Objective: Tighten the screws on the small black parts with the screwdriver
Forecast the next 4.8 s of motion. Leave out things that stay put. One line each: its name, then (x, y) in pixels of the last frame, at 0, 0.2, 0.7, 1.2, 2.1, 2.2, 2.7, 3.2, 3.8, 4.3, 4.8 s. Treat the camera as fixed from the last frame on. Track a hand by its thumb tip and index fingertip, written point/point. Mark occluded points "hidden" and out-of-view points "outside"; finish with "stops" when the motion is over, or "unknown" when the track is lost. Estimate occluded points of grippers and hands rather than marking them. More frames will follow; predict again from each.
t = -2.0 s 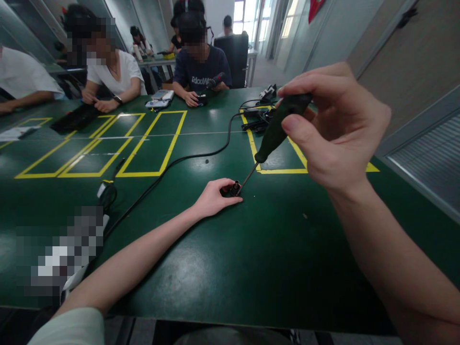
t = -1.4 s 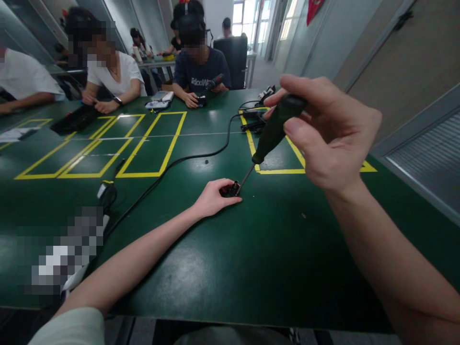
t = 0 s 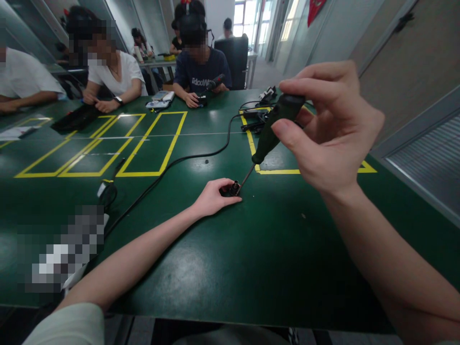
right hand: (274, 128)/(283, 82) (282, 125)/(287, 74) (279, 129)/(284, 83) (273, 131)/(281, 78) (275, 126)/(280, 82) (280, 123)/(281, 78) (279, 126)/(284, 79) (279, 128)/(283, 83) (277, 129)/(284, 82) (281, 124)/(283, 82) (283, 124)/(283, 85)

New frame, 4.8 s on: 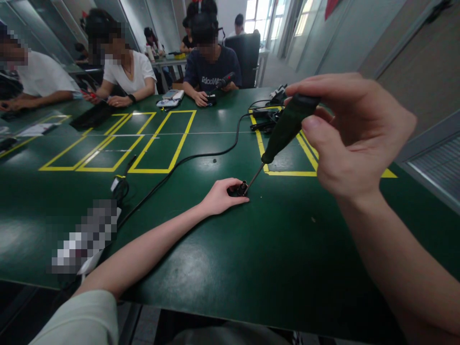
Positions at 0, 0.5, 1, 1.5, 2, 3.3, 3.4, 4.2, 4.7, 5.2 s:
right hand: (297, 125)/(300, 85) (292, 132)/(300, 87) (289, 137)/(308, 83) (299, 124)/(312, 88) (312, 115)/(316, 90) (301, 128)/(311, 110) (292, 131)/(320, 116) (304, 132)/(308, 92) (300, 130)/(303, 89) (290, 134)/(300, 90)

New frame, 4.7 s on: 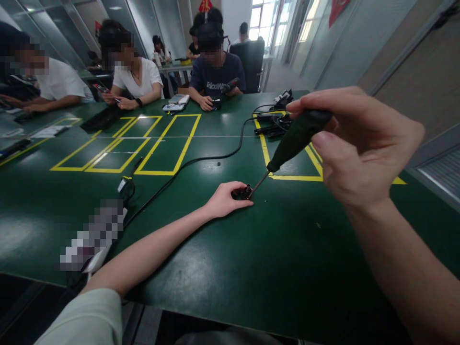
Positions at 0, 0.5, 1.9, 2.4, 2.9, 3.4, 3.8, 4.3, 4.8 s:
green-handled screwdriver: (288, 147) (287, 147) (284, 144) (316, 151) (296, 145) (289, 144) stops
right hand: (305, 136)/(309, 98) (295, 139)/(306, 99) (296, 138)/(300, 101) (330, 125)/(329, 86) (316, 131)/(328, 87) (301, 135)/(312, 97) (303, 136)/(311, 98) (302, 136)/(312, 98) (297, 137)/(308, 100)

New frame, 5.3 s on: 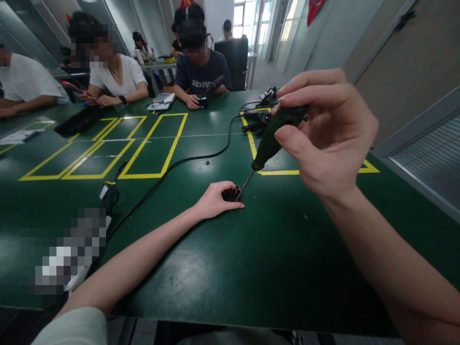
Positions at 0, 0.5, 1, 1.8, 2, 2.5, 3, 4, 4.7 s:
right hand: (274, 137)/(280, 105) (281, 133)/(279, 101) (288, 134)/(286, 92) (286, 137)/(290, 91) (277, 136)/(281, 97) (273, 140)/(284, 95) (278, 129)/(279, 93) (277, 137)/(282, 102) (283, 141)/(278, 103)

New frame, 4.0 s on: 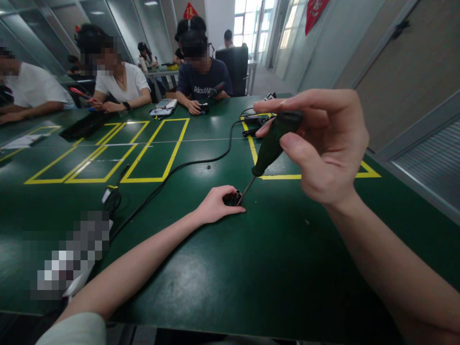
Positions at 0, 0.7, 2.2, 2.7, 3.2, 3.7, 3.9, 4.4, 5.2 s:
green-handled screwdriver: (270, 149) (270, 151) (266, 153) (268, 151) (267, 150) (262, 150) (265, 148) (273, 169) (257, 197)
left hand: (246, 211)/(239, 202) (246, 212)/(239, 202) (246, 211)/(240, 201) (247, 211)/(241, 202) (248, 211)/(241, 202) (248, 209)/(242, 202) (247, 208)/(241, 202) (246, 211)/(241, 201) (230, 197)/(239, 189)
right hand: (278, 143)/(283, 110) (284, 147)/(279, 112) (272, 151)/(278, 109) (281, 143)/(279, 106) (283, 145)/(282, 106) (269, 151)/(273, 101) (266, 152)/(269, 100) (258, 143)/(253, 125) (242, 164)/(244, 163)

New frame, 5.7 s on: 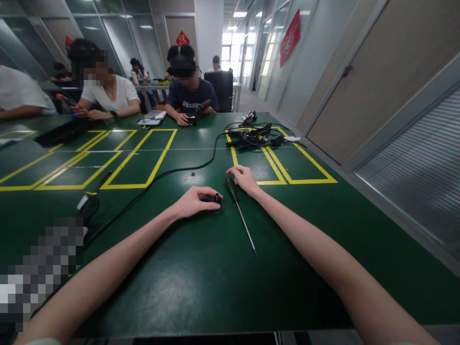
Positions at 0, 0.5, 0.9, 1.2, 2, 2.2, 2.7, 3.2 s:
small black plastic housing: (211, 198) (215, 185) (201, 193) (207, 207) (205, 205) (207, 206) (196, 198) (145, 173)
black shaft with round silver base: (217, 207) (217, 207) (217, 207) (217, 207) (217, 207) (218, 203) (205, 195) (151, 170)
left hand: (221, 209)/(223, 201) (218, 192)/(221, 184) (202, 200)/(204, 191) (205, 215)/(212, 199) (212, 220)/(209, 186) (221, 221)/(217, 201) (212, 205)/(201, 201) (161, 173)/(150, 176)

